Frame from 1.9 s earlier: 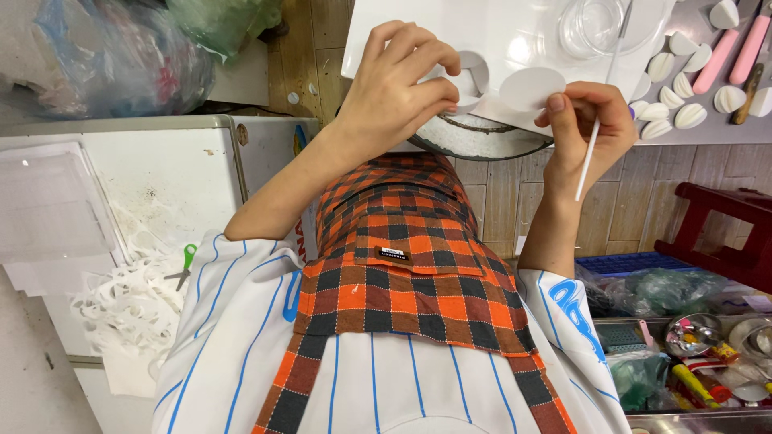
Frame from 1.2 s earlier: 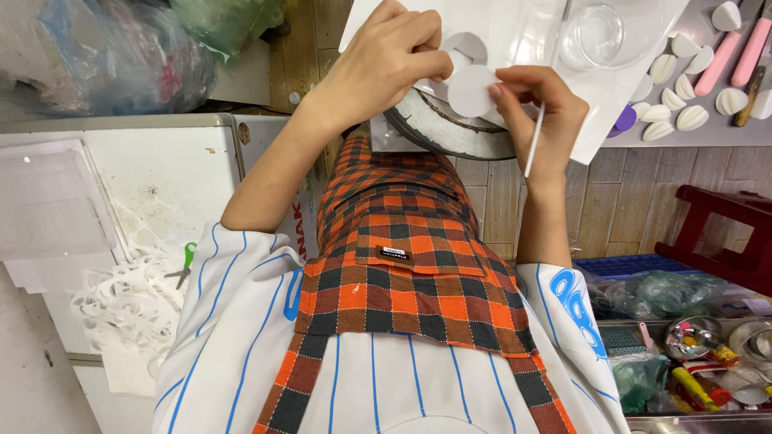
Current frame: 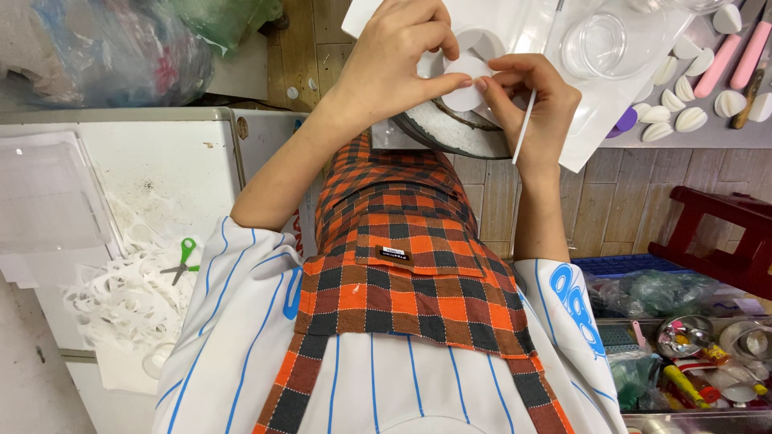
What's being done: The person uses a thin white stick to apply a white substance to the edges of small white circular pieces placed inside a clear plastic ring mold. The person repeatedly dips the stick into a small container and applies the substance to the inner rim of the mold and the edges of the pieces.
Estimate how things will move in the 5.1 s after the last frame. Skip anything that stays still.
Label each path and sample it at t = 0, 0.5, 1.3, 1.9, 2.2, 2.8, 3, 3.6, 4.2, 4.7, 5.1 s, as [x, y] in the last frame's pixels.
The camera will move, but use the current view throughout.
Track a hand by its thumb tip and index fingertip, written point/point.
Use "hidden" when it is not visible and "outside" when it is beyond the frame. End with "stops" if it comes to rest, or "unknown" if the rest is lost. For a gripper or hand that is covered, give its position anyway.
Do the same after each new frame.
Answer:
thin white brush: [538, 78] [538, 78] [536, 77] [527, 86] [530, 87] [513, 82] [513, 82] [528, 70] [677, 102] [689, 98] [695, 42]
white paper disc: [466, 83] [465, 84] [465, 85] [460, 84] [462, 85] [460, 85] [461, 89] [466, 90] [477, 78] [478, 74] [476, 70]
ring-shaped white paper flower: [478, 55] [478, 55] [478, 55] [475, 53] [476, 53] [478, 56] [475, 57] [477, 60] [471, 64] [466, 66] [463, 61]
left hand: [458, 82]/[442, 57] [460, 85]/[444, 59] [459, 81]/[443, 57] [461, 77]/[443, 56] [459, 57]/[443, 54] [459, 75]/[450, 62] [455, 98]/[449, 81] [452, 93]/[439, 82] [475, 59]/[478, 49] [472, 35]/[479, 35] [471, 31]/[476, 35]
right hand: [481, 77]/[496, 65] [482, 77]/[497, 64] [485, 73]/[500, 57] [471, 83]/[484, 92] [471, 83]/[484, 90] [473, 85]/[492, 104] [475, 85]/[493, 101] [489, 82]/[503, 97] [634, 103]/[650, 65] [675, 97]/[684, 63] [646, 30]/[649, 41]

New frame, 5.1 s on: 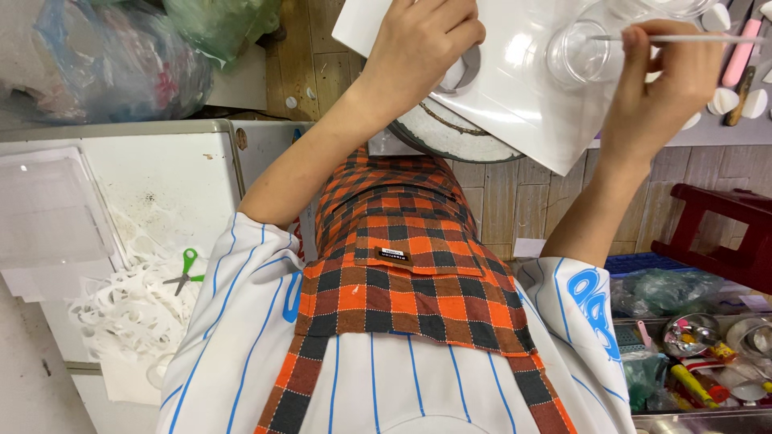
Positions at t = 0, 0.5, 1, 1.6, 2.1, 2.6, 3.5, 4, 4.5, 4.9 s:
thin white brush: [682, 39] [565, 114] [572, 113] [573, 113] [527, 102] [485, 91] [493, 101] [705, 66] [699, 104] [565, 93]
white paper disc: [468, 72] [471, 72] [469, 72] [470, 72] [471, 73] [455, 83] [452, 91] [456, 95] [464, 100] [463, 101]
ring-shaped white paper flower: [455, 64] [457, 65] [456, 66] [457, 66] [458, 66] [450, 66] [462, 64] [459, 72] [464, 78] [464, 81]
small clear plastic cup: [578, 53] [578, 53] [578, 53] [578, 53] [578, 53] [578, 53] [578, 53] [587, 36] [590, 22] [588, 25]
left hand: [462, 34]/[467, 38] [463, 38]/[474, 39] [463, 35]/[474, 35] [461, 37]/[472, 35] [464, 37]/[474, 34] [466, 41]/[471, 33] [438, 89]/[427, 79] [450, 106]/[445, 91] [456, 113]/[463, 68] [456, 116]/[468, 69]
right hand: [633, 28]/[637, 39] [528, 87]/[540, 92] [532, 83]/[541, 91] [531, 83]/[539, 93] [496, 95]/[507, 94] [451, 86]/[477, 94] [474, 86]/[492, 85] [683, 44]/[669, 35] [640, 70]/[619, 70] [533, 85]/[509, 88]

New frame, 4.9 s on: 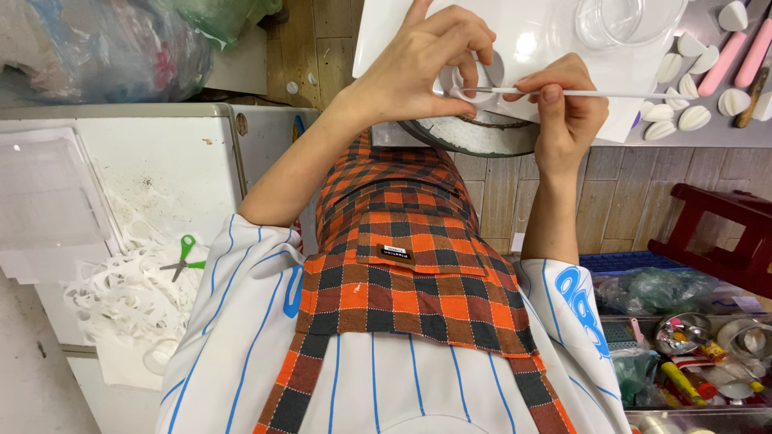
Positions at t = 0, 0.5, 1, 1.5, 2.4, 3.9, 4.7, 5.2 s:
thin white brush: [579, 93] [585, 90] [722, 70] [707, 92] [537, 110] [627, 124] [612, 109] [617, 113]
left hand: [465, 113]/[480, 65] [466, 112]/[477, 71] [465, 113]/[476, 71] [465, 119]/[475, 62] [448, 105]/[445, 80] unknown
right hand: [547, 83]/[521, 86] [555, 82]/[525, 87] [695, 47]/[665, 44] [660, 54]/[642, 51] [509, 89]/[504, 84] [622, 117]/[616, 96] [573, 78]/[589, 77] [587, 93]/[592, 90]

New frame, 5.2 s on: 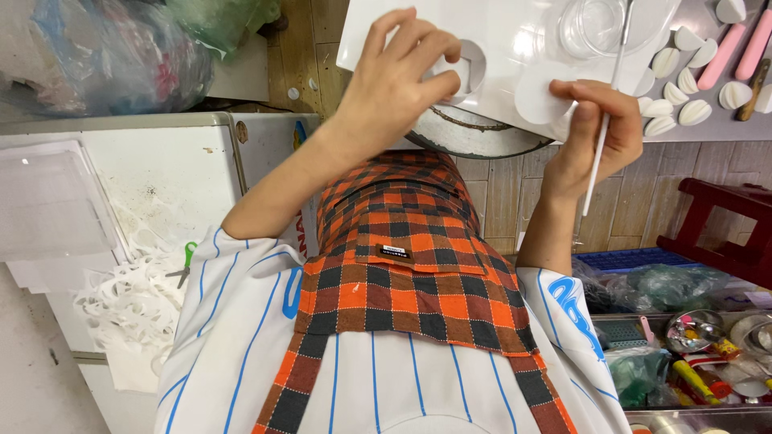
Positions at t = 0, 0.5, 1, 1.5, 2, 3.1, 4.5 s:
thin white brush: [607, 111] [538, 83] [531, 74] [526, 66] [514, 52] [493, 73] [668, 115]
white paper disc: [544, 93] [464, 80] [461, 82] [459, 82] [452, 80] [451, 61] [445, 65]
ring-shaped white paper flower: [460, 70] [461, 53] [458, 52] [458, 50] [455, 49] [457, 34] [456, 41]
small clear plastic cup: [591, 27] [593, 34] [586, 33] [586, 33] [581, 43] [577, 62] [586, 23]
left hand: [439, 85]/[435, 90] [431, 71]/[427, 67] [434, 76]/[428, 66] [431, 75]/[430, 65] [426, 71]/[426, 63] [441, 63]/[431, 54] [447, 69]/[437, 64]
right hand: [577, 92]/[581, 88] [470, 80]/[517, 67] [464, 80]/[515, 58] [459, 80]/[510, 50] [456, 85]/[497, 38] [464, 62]/[477, 67] [649, 72]/[645, 68]

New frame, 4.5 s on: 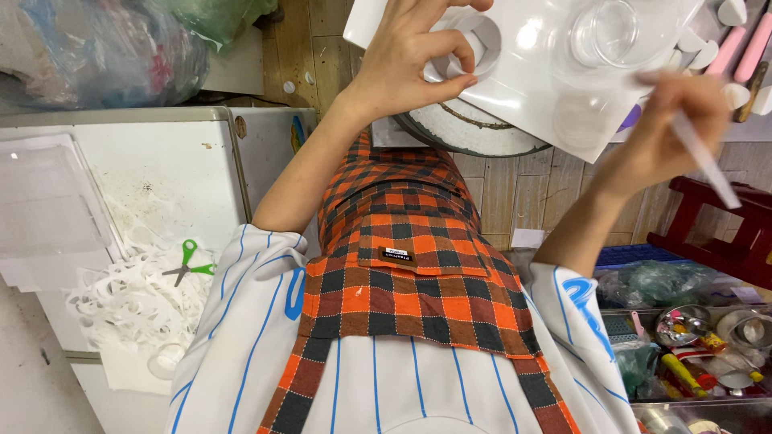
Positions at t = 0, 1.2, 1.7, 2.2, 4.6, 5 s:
thin white brush: [682, 127] [714, 70] [580, 105] [561, 99] [604, 141] [610, 136]
ring-shaped white paper flower: [467, 47] [466, 52] [469, 52] [467, 54] [479, 66] [480, 69]
right hand: [664, 84]/[659, 79] [715, 42]/[702, 47] [567, 89]/[544, 84] [539, 80]/[519, 77] [566, 126]/[574, 109] [545, 114]/[556, 113]

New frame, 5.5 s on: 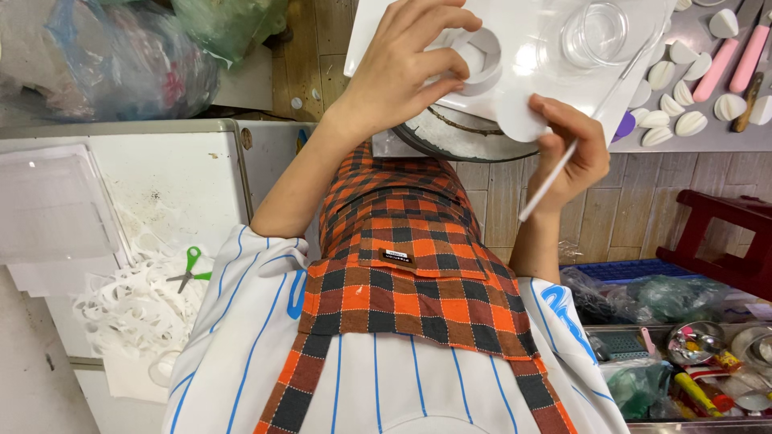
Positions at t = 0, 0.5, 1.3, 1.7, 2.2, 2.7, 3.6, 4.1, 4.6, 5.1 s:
thin white brush: [587, 124] [556, 92] [627, 109] [616, 106] [602, 97] [592, 95] [553, 68] [549, 70] [546, 70] [535, 71]
white paper disc: [521, 116] [484, 91] [531, 117] [519, 118] [508, 113] [496, 109] [467, 80] stops
ring-shaped white paper flower: [474, 60] [474, 50] [472, 53] [467, 55] [468, 56] [464, 54] [467, 44] stops
left hand: [453, 88]/[453, 72] [455, 73]/[446, 71] [456, 85]/[447, 71] [455, 76]/[447, 75] [456, 80]/[449, 67] [440, 64]/[441, 54] [450, 68]/[432, 81] [447, 65]/[431, 80] [447, 65]/[431, 80] [462, 79]/[451, 69]
right hand: [550, 129]/[551, 111] [499, 85]/[536, 62] [556, 99]/[588, 118] [542, 100]/[573, 116] [530, 94]/[560, 110] [518, 88]/[549, 101] [491, 63]/[520, 67] [489, 62]/[515, 67] [487, 63]/[515, 66] [484, 62]/[508, 72]

